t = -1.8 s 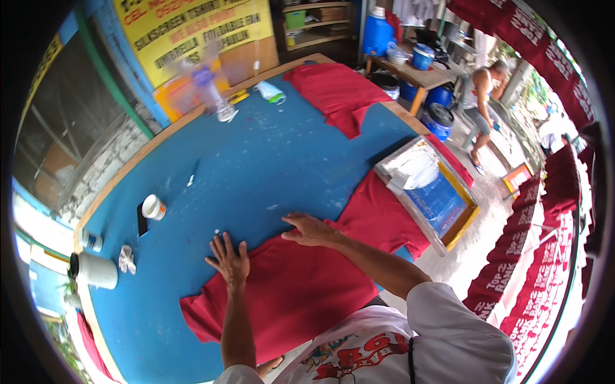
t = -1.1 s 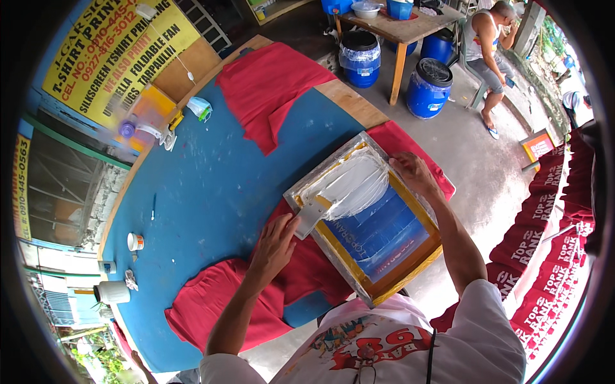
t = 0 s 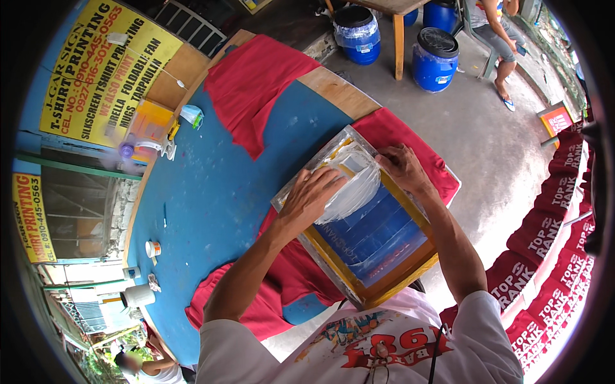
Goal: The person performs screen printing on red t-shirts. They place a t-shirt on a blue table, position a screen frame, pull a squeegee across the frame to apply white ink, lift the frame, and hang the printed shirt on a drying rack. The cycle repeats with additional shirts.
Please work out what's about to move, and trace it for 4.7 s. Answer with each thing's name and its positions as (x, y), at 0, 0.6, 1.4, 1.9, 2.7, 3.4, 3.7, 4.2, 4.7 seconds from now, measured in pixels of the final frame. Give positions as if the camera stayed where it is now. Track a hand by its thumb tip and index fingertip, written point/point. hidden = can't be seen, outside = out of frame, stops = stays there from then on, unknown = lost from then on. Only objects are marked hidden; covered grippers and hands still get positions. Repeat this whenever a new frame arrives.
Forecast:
wooden silkscreen frame: (357, 217) (357, 217) (356, 219) (366, 213) (232, 323) (239, 313) (247, 308) (240, 310) (239, 310)
metal-handled squeegee: (336, 175) (335, 176) (296, 213) (298, 218) (193, 324) (199, 311) (197, 313) (199, 312) (208, 291)
left hand: (324, 194)/(342, 179) (316, 197)/(339, 181) (297, 229)/(293, 208) (306, 225)/(301, 207) (203, 324)/(201, 311) (208, 312)/(207, 300) (212, 313)/(204, 302) (207, 314)/(212, 309) (214, 292)/(221, 287)
right hand: (376, 158)/(379, 154) (377, 158)/(378, 153) (387, 161)/(391, 157) (419, 164)/(417, 159) (254, 310)/(254, 298) (259, 300)/(262, 289) (262, 299)/(263, 288) (256, 302)/(256, 291) (256, 300)/(256, 290)

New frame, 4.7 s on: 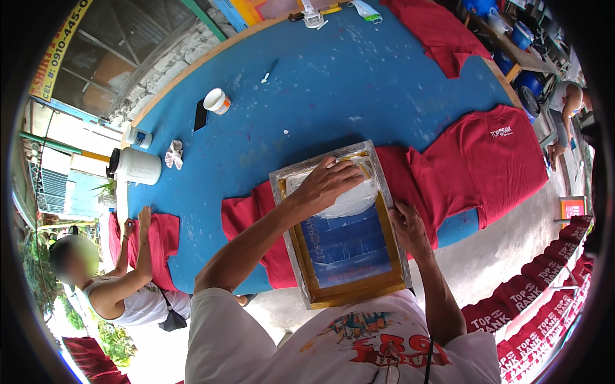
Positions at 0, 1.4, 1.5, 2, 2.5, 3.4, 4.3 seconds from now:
wooden silkscreen frame: (339, 225) (341, 224) (341, 224) (344, 225) (239, 263) (164, 271) (161, 259)
metal-handled squeegee: (359, 171) (286, 197) (285, 205) (281, 212) (183, 261) (143, 268) (140, 249)
left hand: (337, 182)/(359, 177) (272, 212)/(288, 199) (277, 216)/(285, 196) (281, 219)/(285, 204) (190, 260)/(191, 245) (144, 271)/(148, 264) (143, 250)/(147, 245)
right hand: (391, 212)/(394, 200) (394, 209)/(396, 198) (394, 208)/(396, 198) (405, 195)/(408, 188) (286, 234)/(297, 221) (170, 255)/(174, 253) (173, 253)/(181, 247)

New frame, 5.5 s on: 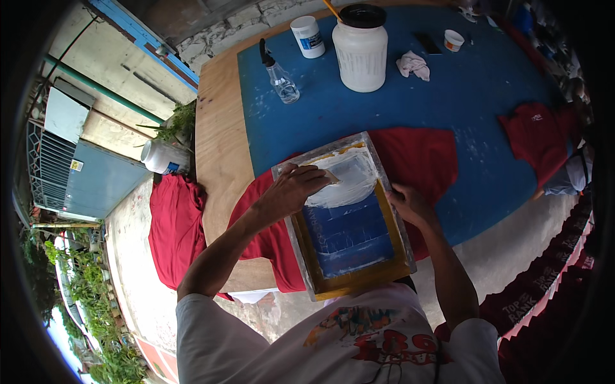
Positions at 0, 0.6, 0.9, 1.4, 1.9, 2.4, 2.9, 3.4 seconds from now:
metal-handled squeegee: (325, 178) (322, 176) (293, 186) (279, 190) stops
clear spray bottle with black trigger: (282, 78) (282, 78) (282, 78) (282, 78) (280, 78) (228, 181) (290, 261) (309, 236)
left hand: (306, 190)/(326, 181) (301, 188)/(321, 180) (270, 205)/(291, 194) (267, 185)/(278, 160) (284, 50)/(268, 47) (242, 125)/(231, 121) (298, 207)/(290, 206) (323, 181)/(313, 182)
right hand: (387, 192)/(385, 186) (387, 191)/(385, 186) (387, 190)/(386, 185) (389, 191)/(388, 185) (390, 192)/(387, 188) (383, 187)/(386, 179) (419, 208)/(419, 191) (461, 240)/(460, 224)

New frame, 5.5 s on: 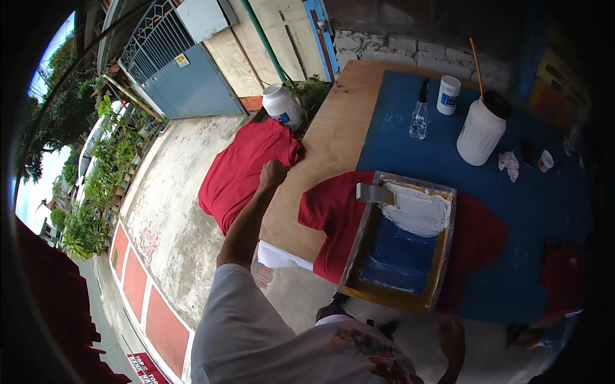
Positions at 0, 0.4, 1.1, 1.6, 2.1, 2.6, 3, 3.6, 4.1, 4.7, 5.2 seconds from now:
red t-shirt: (466, 242) (466, 242) (466, 242) (466, 242) (466, 242) (471, 241) (450, 252) (459, 255) stops
red t-shirt: (245, 173) (250, 171) (200, 195) (337, 359) (456, 372) (534, 343) (555, 313) (551, 320) (548, 332) (535, 345) (556, 266)
left hand: (290, 167)/(282, 167) (291, 160)/(287, 162) (189, 235)/(195, 243) (335, 360)/(349, 360) (423, 352)/(427, 346) (497, 251)/(503, 236) (471, 226)/(475, 213) (518, 326)/(520, 321) (506, 332)/(508, 329) (504, 334)/(494, 338) (515, 216)/(509, 217)
right hand: (436, 329)/(441, 323) (396, 339)/(399, 336) (299, 288)/(307, 270) (321, 334)/(312, 327) (488, 371)/(483, 365) unknown

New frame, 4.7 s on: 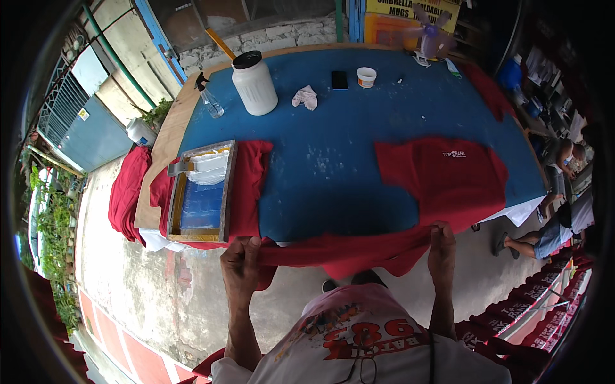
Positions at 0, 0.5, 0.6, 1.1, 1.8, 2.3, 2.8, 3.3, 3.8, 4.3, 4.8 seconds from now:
red t-shirt: (450, 179) (450, 179) (450, 179) (450, 179) (450, 179) (452, 181) (457, 187) (477, 139) (493, 72) (501, 115) (464, 208)
red t-shirt: (346, 252) (329, 155) (327, 161) (324, 174) (337, 179) stops
left hand: (256, 237)/(260, 245) (253, 133)/(249, 137) (263, 132)/(260, 136) (300, 156)/(295, 146) (303, 145)/(292, 131) (409, 154)/(403, 145) (451, 145)/(445, 142) (459, 62)/(453, 65) outside (447, 25)/(442, 25) (413, 146)/(412, 142)
right hand: (437, 227)/(431, 225) (399, 119)/(400, 125) (382, 121)/(384, 126) (354, 149)/(356, 140) (351, 153)/(357, 140) (465, 166)/(466, 162) (478, 160)/(477, 151) (538, 115)/(540, 118) unknown

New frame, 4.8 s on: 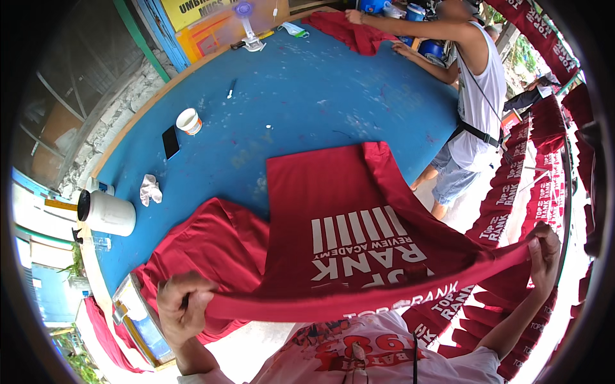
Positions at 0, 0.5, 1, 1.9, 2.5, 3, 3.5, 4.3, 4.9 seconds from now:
red t-shirt: (356, 245) (334, 36) (350, 20) (341, 219) (332, 208) (359, 127) (340, 157) (351, 172) (453, 204)
left hand: (213, 283)/(209, 279) outside unknown
right hand: (530, 236)/(530, 238) outside unknown

